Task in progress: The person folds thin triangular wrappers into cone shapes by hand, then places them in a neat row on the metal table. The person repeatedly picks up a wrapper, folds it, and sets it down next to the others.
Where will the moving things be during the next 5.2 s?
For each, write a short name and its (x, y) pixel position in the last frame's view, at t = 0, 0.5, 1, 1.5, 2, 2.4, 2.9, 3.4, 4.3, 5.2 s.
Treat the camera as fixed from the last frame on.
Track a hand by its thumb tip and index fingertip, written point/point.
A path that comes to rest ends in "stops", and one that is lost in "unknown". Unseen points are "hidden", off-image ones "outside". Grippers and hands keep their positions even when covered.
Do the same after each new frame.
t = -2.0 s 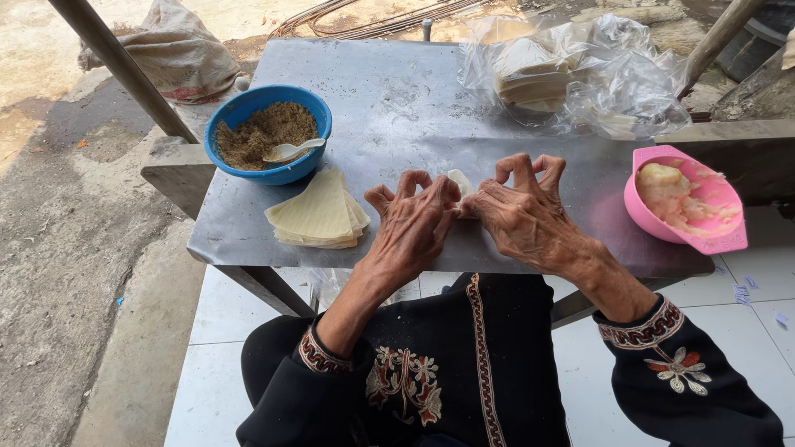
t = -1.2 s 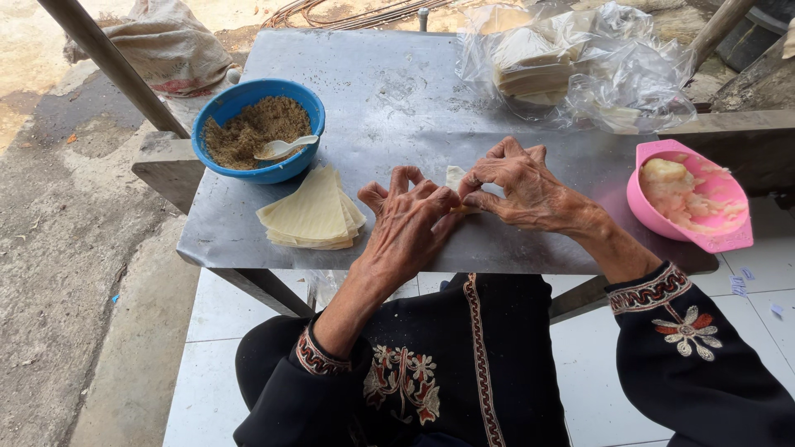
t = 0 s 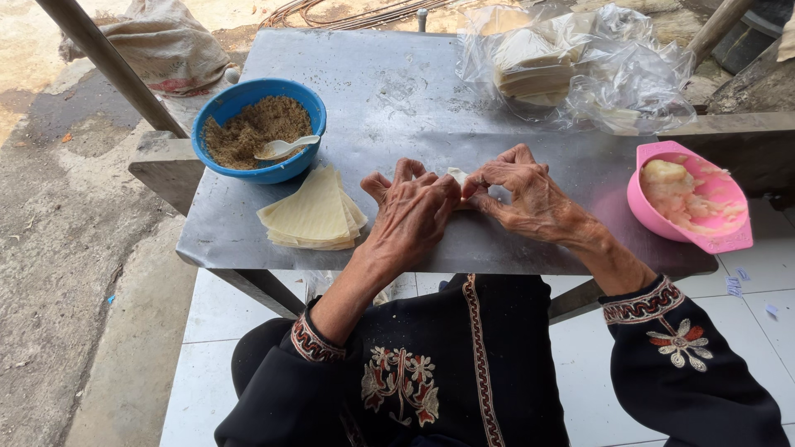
small rolled pastry wrapper: (460, 187) (462, 187) (462, 191) (466, 188) (465, 181) (466, 181) (463, 176) (466, 160) (466, 164) (336, 295)
left hand: (452, 200)/(457, 193) (450, 209)/(458, 199) (446, 206)/(458, 187) (458, 211)/(462, 182) (443, 201)/(456, 186) (442, 201)/(463, 182) (426, 200)/(454, 163) (430, 199)/(448, 155) (435, 198)/(444, 156) (236, 321)/(214, 305)
right hand: (468, 207)/(462, 196) (471, 213)/(468, 200) (474, 204)/(471, 197) (475, 206)/(476, 190) (474, 193)/(472, 183) (469, 193)/(472, 180) (484, 190)/(468, 174) (492, 185)/(472, 142) (471, 177)/(469, 156) (351, 302)/(352, 293)

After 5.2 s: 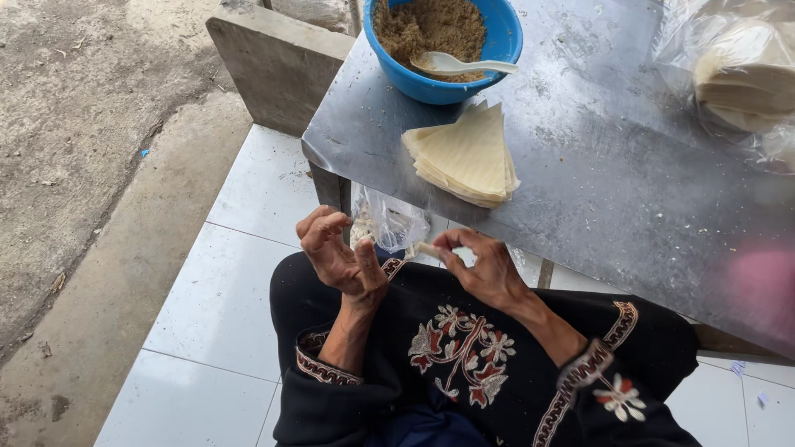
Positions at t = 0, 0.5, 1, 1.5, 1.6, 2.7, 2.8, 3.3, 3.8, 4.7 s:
bunch of triangular wrappers: (466, 153) (466, 153) (466, 153) (469, 145) (473, 137) (662, 151) (666, 163) (619, 207) (609, 316) (513, 355)
left hand: (360, 243)/(334, 218) (385, 240)/(359, 213) (469, 275)/(444, 215) (494, 274)/(469, 215) (497, 274)/(472, 214) (625, 237)/(599, 171) (642, 204)/(634, 160) (611, 206)/(627, 189) (598, 332)/(623, 283) (507, 329)/(523, 337)
right hand: (440, 262)/(440, 253) (410, 235)/(410, 227) (464, 201)/(471, 163) (485, 161)/(486, 148) (491, 148)/(489, 138) (761, 134)/(712, 135) (745, 162)/(715, 150) (654, 283)/(685, 222) (613, 367)/(636, 325) (506, 366)/(530, 340)

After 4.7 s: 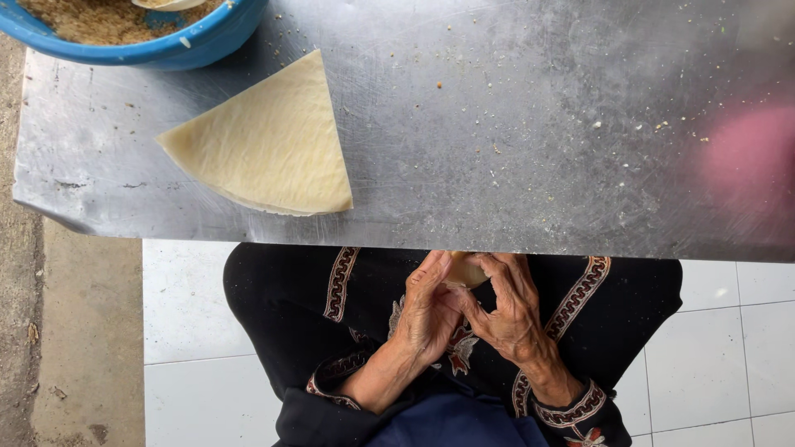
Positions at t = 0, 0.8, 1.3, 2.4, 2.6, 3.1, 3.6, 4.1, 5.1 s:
bunch of triangular wrappers: (465, 268) (459, 257) (460, 257) (441, 249) (458, 249) (483, 255) (481, 256) (465, 237) (469, 230)
left hand: (441, 253)/(464, 255) (429, 250)/(455, 245) (431, 246)/(457, 247) (450, 245)/(454, 258) (441, 244)/(451, 237) (476, 261)/(474, 229) (463, 236)/(480, 231) (445, 225)/(446, 212) (453, 237)/(455, 217)
right hand: (451, 289)/(473, 256) (468, 266)/(470, 242) (467, 264)/(471, 248) (455, 271)/(456, 249) (476, 264)/(485, 233) (500, 249)/(498, 230) (509, 259)/(503, 225) (493, 261)/(494, 221) (478, 251)/(491, 237)

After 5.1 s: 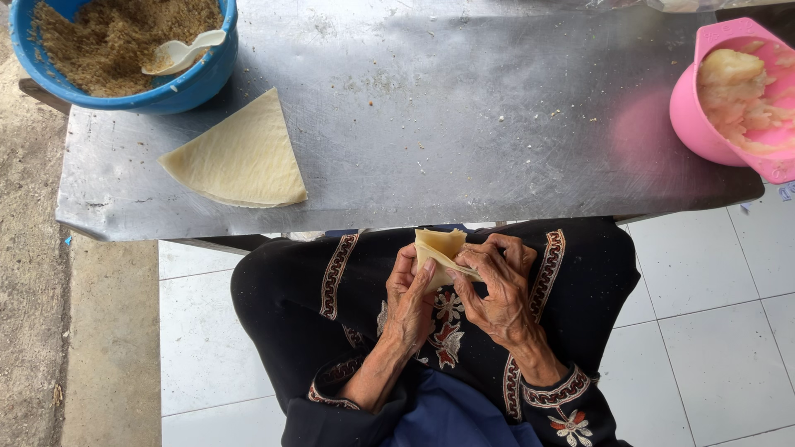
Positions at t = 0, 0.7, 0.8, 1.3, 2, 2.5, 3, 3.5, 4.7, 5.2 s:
bunch of triangular wrappers: (441, 256) (458, 276) (465, 293) (439, 279) (440, 273) (450, 265) (451, 257) (459, 265) (460, 257) (460, 256)
left hand: (428, 264)/(431, 248) (452, 285)/(450, 268) (457, 303)/(447, 274) (383, 249)/(463, 236) (384, 264)/(454, 254) (388, 253)/(465, 248) (389, 247)/(461, 232) (440, 272)/(470, 242) (453, 271)/(469, 256) (450, 277)/(465, 257)
right hand: (451, 273)/(460, 259) (465, 286)/(470, 260) (473, 296)/(479, 263) (450, 283)/(461, 232) (448, 325)/(451, 308) (465, 303)/(465, 287) (461, 300)/(460, 280) (473, 279)/(472, 270) stops

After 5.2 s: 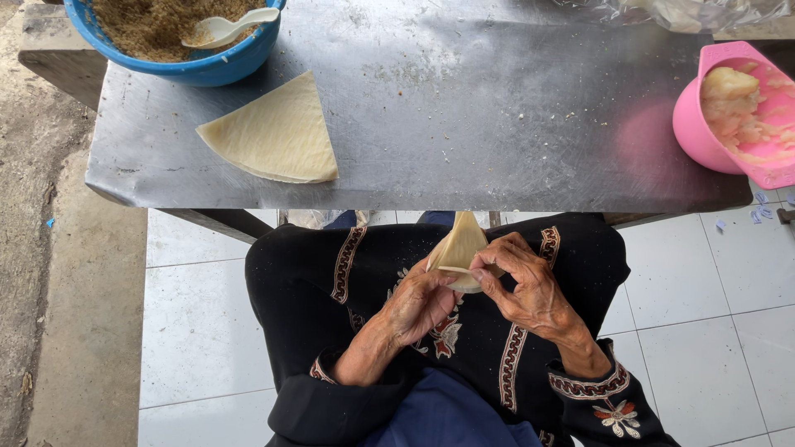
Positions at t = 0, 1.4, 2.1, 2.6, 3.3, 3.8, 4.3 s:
bunch of triangular wrappers: (461, 253) (460, 252) (475, 262) (478, 264) (477, 266) (475, 272) (468, 274)
left hand: (450, 273)/(464, 256) (457, 278)/(456, 228) (460, 273)/(467, 234) (463, 277)/(472, 236) (464, 277)/(463, 231) (455, 262)/(474, 251) (456, 263)/(466, 260)
right hand: (471, 276)/(476, 269) (472, 268)/(475, 250) (497, 233)/(503, 222) (499, 230)/(503, 228) (498, 244)/(502, 242) (483, 261)/(484, 252) (480, 251)/(485, 243)

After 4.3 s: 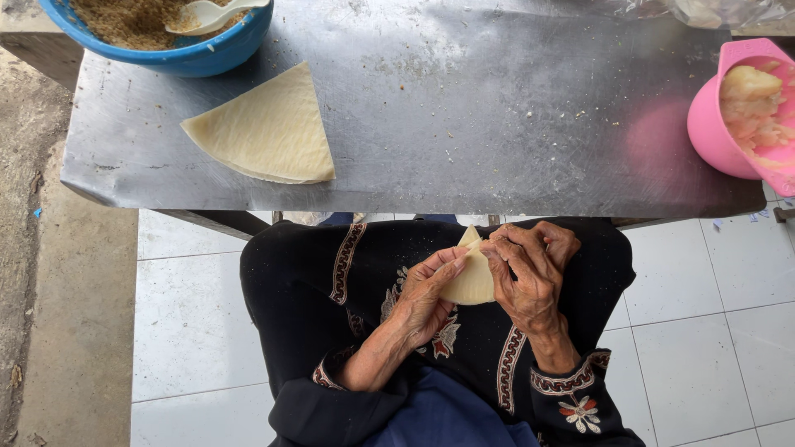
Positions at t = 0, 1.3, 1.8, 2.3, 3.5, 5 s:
bunch of triangular wrappers: (470, 272) (457, 251) (461, 261) stops
left hand: (457, 260)/(468, 257) (414, 247)/(454, 224) (457, 275)/(450, 221) (461, 270)/(452, 221) (459, 269)/(450, 220) (464, 271)/(457, 226)
right hand: (482, 250)/(488, 241) (449, 290)/(455, 277) (473, 274)/(466, 269) (478, 268)/(473, 264) (481, 270)/(475, 261) (478, 280)/(472, 271)

